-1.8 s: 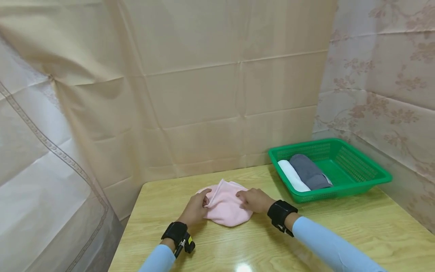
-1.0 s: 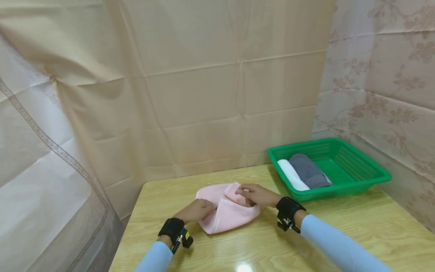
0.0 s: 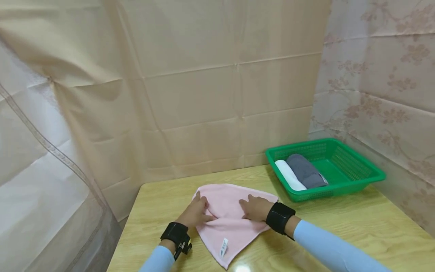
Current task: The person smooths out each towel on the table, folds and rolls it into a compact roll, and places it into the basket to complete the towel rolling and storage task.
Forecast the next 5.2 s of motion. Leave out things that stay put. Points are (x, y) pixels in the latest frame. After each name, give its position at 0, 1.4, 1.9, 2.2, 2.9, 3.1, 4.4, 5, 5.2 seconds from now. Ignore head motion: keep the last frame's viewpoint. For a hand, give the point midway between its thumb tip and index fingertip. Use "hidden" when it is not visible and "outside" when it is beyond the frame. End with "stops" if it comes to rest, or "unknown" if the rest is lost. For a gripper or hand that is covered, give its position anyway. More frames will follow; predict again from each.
pink towel: (229, 220) (235, 225) (235, 226) (235, 225) (234, 225) (235, 225) (237, 236) (234, 230) (229, 222)
left hand: (212, 215) (208, 207) (205, 202) (201, 198) (195, 192) (194, 190) (194, 217) (193, 228) (188, 220)
right hand: (243, 211) (249, 201) (249, 193) (249, 190) (251, 178) (252, 183) (268, 213) (261, 224) (256, 215)

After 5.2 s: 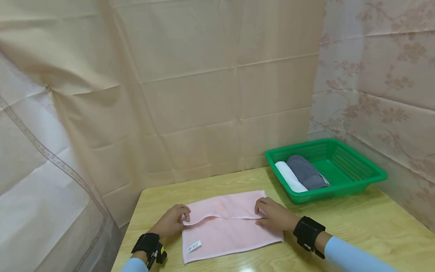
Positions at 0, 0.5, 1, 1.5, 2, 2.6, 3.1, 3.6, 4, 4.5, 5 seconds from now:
pink towel: (230, 226) (228, 224) (230, 227) (229, 226) (232, 227) (229, 224) (232, 224) (237, 228) stops
left hand: (188, 224) (184, 213) (189, 231) (189, 251) (197, 238) (194, 240) (197, 243) (214, 257) (222, 256) (236, 268) (247, 271)
right hand: (257, 218) (258, 199) (270, 212) (272, 227) (271, 223) (258, 206) (262, 203) (254, 195) (251, 195) (245, 195) (237, 196)

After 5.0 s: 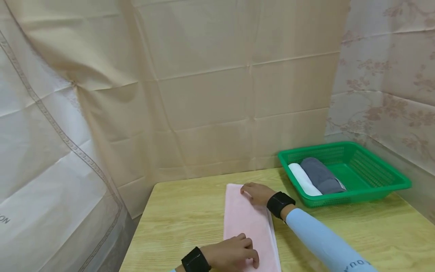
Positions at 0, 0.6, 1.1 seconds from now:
left hand: (253, 271) (236, 214) unknown
right hand: (247, 195) (259, 184) unknown

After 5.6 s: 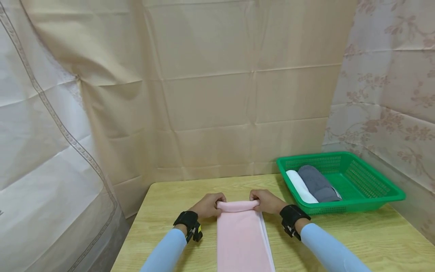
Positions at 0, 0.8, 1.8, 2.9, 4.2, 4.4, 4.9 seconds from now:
right hand: (253, 205) (255, 208) (251, 207) (254, 207) (258, 210) (254, 211) (248, 213)

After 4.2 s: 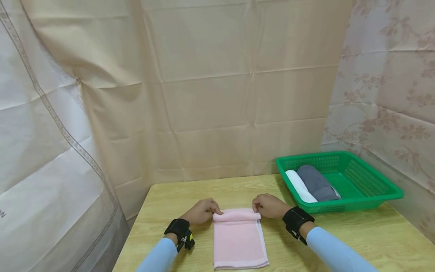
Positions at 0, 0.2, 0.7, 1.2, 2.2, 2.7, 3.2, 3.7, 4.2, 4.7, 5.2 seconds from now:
pink towel: (239, 236) (239, 236) (239, 237) (238, 235) (237, 229) (237, 228) (238, 230) (238, 231) (238, 230) (234, 218) (234, 219)
left hand: (218, 213) (220, 213) (222, 216) (223, 216) (220, 218) (219, 219) (217, 220) (221, 222) (223, 223) (222, 216) (220, 219)
right hand: (258, 210) (255, 211) (248, 213) (246, 214) (250, 214) (249, 214) (252, 217) (250, 219) stops

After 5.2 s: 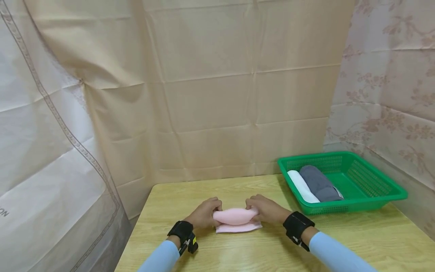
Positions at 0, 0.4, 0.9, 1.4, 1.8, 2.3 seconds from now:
pink towel: (237, 219) (237, 221) (238, 225) (239, 228) (239, 227) hidden
left hand: (222, 219) (223, 222) (227, 222) (228, 228) (229, 230) unknown
right hand: (250, 216) (249, 215) (251, 222) (250, 226) (247, 226) unknown

